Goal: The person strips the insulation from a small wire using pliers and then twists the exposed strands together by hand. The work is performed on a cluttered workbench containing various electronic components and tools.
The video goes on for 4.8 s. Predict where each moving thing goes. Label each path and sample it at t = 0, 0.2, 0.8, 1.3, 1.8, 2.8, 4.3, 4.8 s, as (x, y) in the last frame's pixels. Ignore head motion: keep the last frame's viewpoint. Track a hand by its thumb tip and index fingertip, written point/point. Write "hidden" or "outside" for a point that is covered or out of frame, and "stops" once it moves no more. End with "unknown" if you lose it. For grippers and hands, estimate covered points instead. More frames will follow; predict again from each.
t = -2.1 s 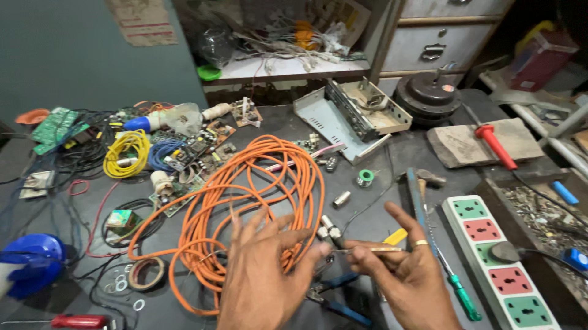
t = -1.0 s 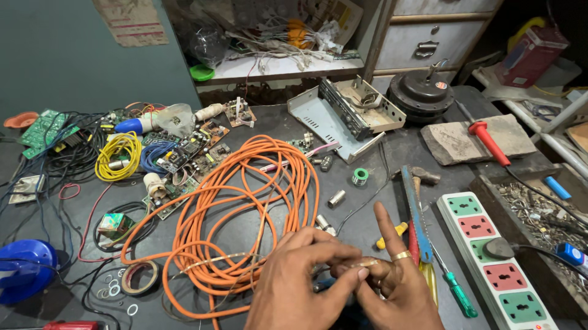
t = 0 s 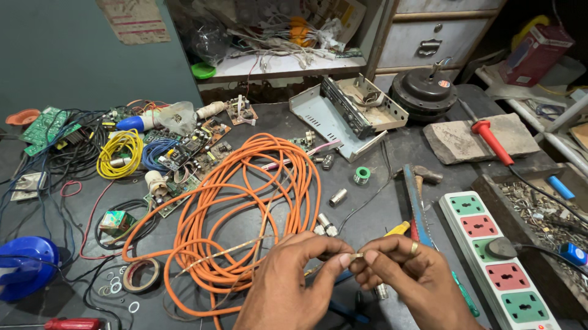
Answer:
thin copper-coloured wire: (354, 256) (355, 259) (354, 264) (355, 268) (341, 237) (329, 254) (361, 232) (333, 237)
long thin grey-brown wire strand: hidden hidden hidden hidden hidden hidden (382, 299) (364, 285)
left hand: (341, 259)/(342, 248) (343, 261)/(341, 257) (350, 266)/(345, 262) (348, 257)/(339, 249) (323, 254)/(318, 252) (341, 250)/(331, 255) (285, 210)/(262, 215) (325, 225)/(330, 216)
right hand: (376, 259)/(365, 257) (377, 258)/(367, 263) (369, 263)/(364, 265) (378, 265)/(376, 266) (415, 224)/(435, 199) (371, 256)/(363, 239) (368, 257)/(369, 258) (354, 280)/(349, 271)

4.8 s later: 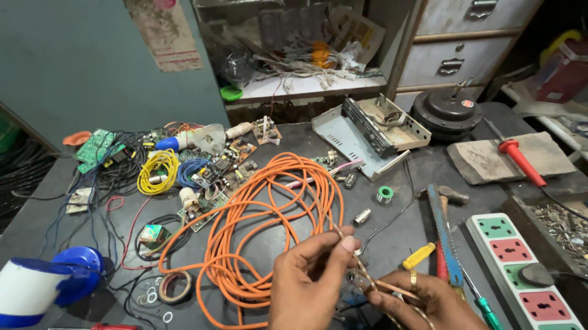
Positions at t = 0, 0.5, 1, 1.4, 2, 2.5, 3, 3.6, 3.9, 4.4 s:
thin copper-coloured wire: (354, 257) (338, 240) (328, 235) (327, 234) (290, 219) (320, 248) (355, 277) (358, 277) (374, 278) (378, 278)
long thin grey-brown wire strand: (386, 307) (367, 281) (361, 282) (362, 283) (368, 300) (338, 243) (305, 179) stops
left hand: (347, 245)/(351, 236) (333, 236)/(347, 235) (320, 230)/(339, 230) (319, 228)/(340, 235) (277, 230)/(291, 242) (314, 253)/(325, 269) (352, 280)/(356, 288) (364, 277)/(362, 263) (367, 279)/(366, 277) (369, 279)/(368, 279)
right hand: (375, 301)/(371, 291) (371, 301)/(373, 294) (372, 303)/(374, 299) (374, 305)/(371, 299) (406, 268)/(398, 261) (387, 189)/(383, 164) (397, 273)/(386, 280) (394, 283)/(386, 282) stops

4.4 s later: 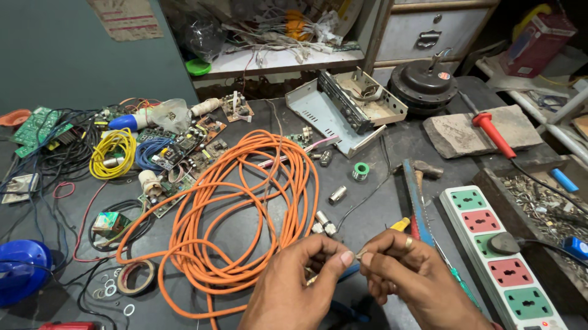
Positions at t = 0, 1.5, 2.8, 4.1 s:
thin copper-coloured wire: (354, 257) (312, 252) (356, 253) hidden
left hand: (344, 258)/(343, 258) (319, 244)/(314, 244) (348, 254)/(340, 255) (313, 253)/(300, 252)
right hand: (370, 260)/(365, 260) (450, 223)/(459, 224) (363, 256)/(362, 250) (296, 284)/(292, 267)

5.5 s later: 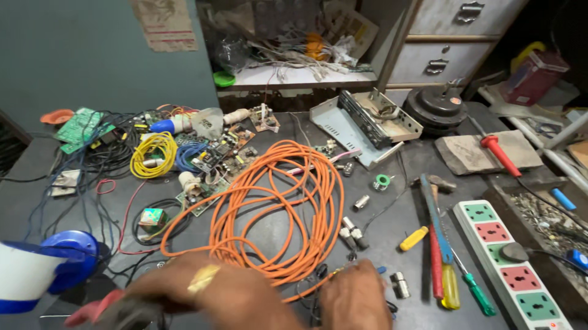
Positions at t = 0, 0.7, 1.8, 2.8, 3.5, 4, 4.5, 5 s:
red-handled pliers: (112, 312) (433, 262) (431, 239) (445, 236) (445, 235) (441, 237) (439, 236) (417, 252)
thin copper-coloured wire: hidden (369, 251) (381, 240) (389, 250) (399, 259) (391, 260) (390, 260) (370, 240)
left hand: (361, 274)/(354, 266) (368, 252)/(362, 253) (379, 243)/(375, 240) (387, 252)/(383, 244) (394, 259)/(393, 256) (388, 260)/(389, 265) (386, 260)/(387, 267) (368, 243)/(368, 246)
right hand: (280, 291)/(279, 284) (439, 227)/(403, 232) (412, 252)/(402, 248) (406, 253)/(406, 237) (410, 258)/(405, 236) (403, 265)/(403, 238) (408, 264)/(400, 244) (401, 263)/(391, 258)

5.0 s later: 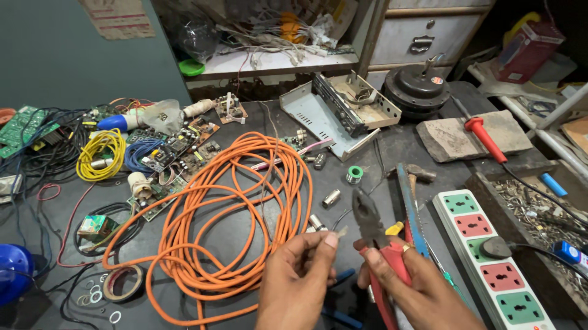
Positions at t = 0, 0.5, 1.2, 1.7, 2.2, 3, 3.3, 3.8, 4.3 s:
red-handled pliers: (381, 250) (370, 261) (381, 267) (380, 269) (368, 278) (365, 276) (367, 275) (363, 273) (384, 253)
thin copper-coloured wire: (338, 235) (334, 228) (329, 226) (327, 229) (335, 242) (333, 242) (333, 242) (334, 237) (328, 232)
left hand: (334, 239)/(337, 241) (329, 233)/(333, 236) (324, 233)/(327, 236) (322, 231)/(324, 241) (334, 240)/(331, 250) (333, 240)/(329, 251) (337, 238)/(330, 247) (331, 239)/(330, 241) (320, 238)/(328, 232)
right hand: (372, 259)/(365, 253) (371, 271)/(360, 252) (404, 294)/(349, 274) (369, 288)/(360, 275) (365, 292)/(361, 286) (352, 300)/(353, 286) (348, 290)/(353, 288) (355, 276)/(337, 290) (379, 279)/(363, 252)

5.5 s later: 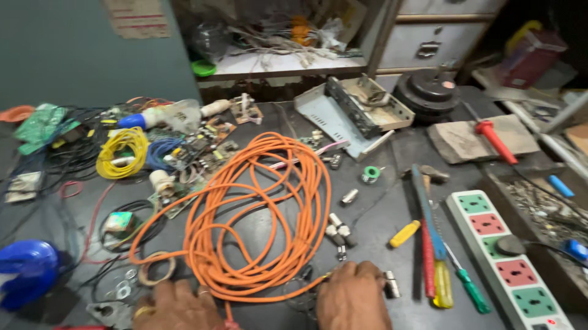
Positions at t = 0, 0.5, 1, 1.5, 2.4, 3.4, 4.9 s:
red-handled pliers: (124, 314) hidden hidden hidden hidden (160, 304) (160, 304)
left hand: (217, 303)/(208, 297) (369, 262)/(363, 255) (366, 260)/(366, 251) (370, 259)/(371, 247) (383, 261)/(381, 251) (381, 263)/(378, 248) (369, 247)/(369, 240)
right hand: (334, 301)/(345, 297) (392, 260)/(388, 250) (393, 264)/(379, 264) (398, 259)/(385, 262) (394, 262)/(388, 261) (387, 272)/(384, 255) (385, 263)/(379, 254)

